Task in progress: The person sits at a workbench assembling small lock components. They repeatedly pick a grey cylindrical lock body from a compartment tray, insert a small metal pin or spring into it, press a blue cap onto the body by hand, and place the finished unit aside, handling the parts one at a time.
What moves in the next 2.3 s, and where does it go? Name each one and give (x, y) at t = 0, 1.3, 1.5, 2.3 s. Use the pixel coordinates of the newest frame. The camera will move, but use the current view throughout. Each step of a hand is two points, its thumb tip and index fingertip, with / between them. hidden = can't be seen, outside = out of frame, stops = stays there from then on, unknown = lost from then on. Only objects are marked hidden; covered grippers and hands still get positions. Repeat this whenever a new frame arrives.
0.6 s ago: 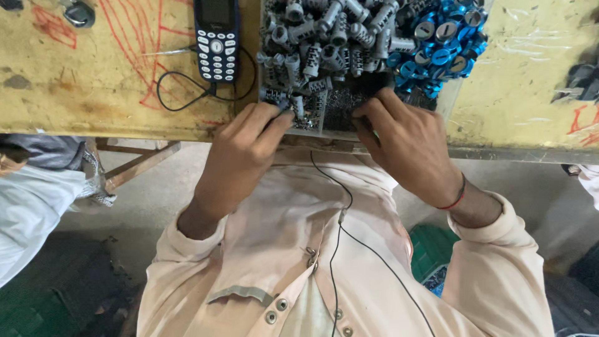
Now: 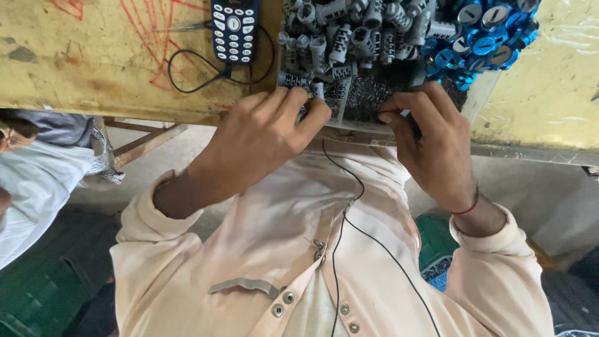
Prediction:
small metal pin: hidden (385, 125) (383, 132) (363, 175)
grey lock body with blue cap: (303, 110) (331, 151) (336, 158) (332, 168)
left hand: (295, 123)/(305, 110) (368, 140)/(385, 123) (369, 142)/(379, 127) (359, 174)/(363, 167)
right hand: (387, 113)/(390, 109) (391, 131)/(389, 125) (386, 132)/(393, 125) (401, 163)/(400, 152)

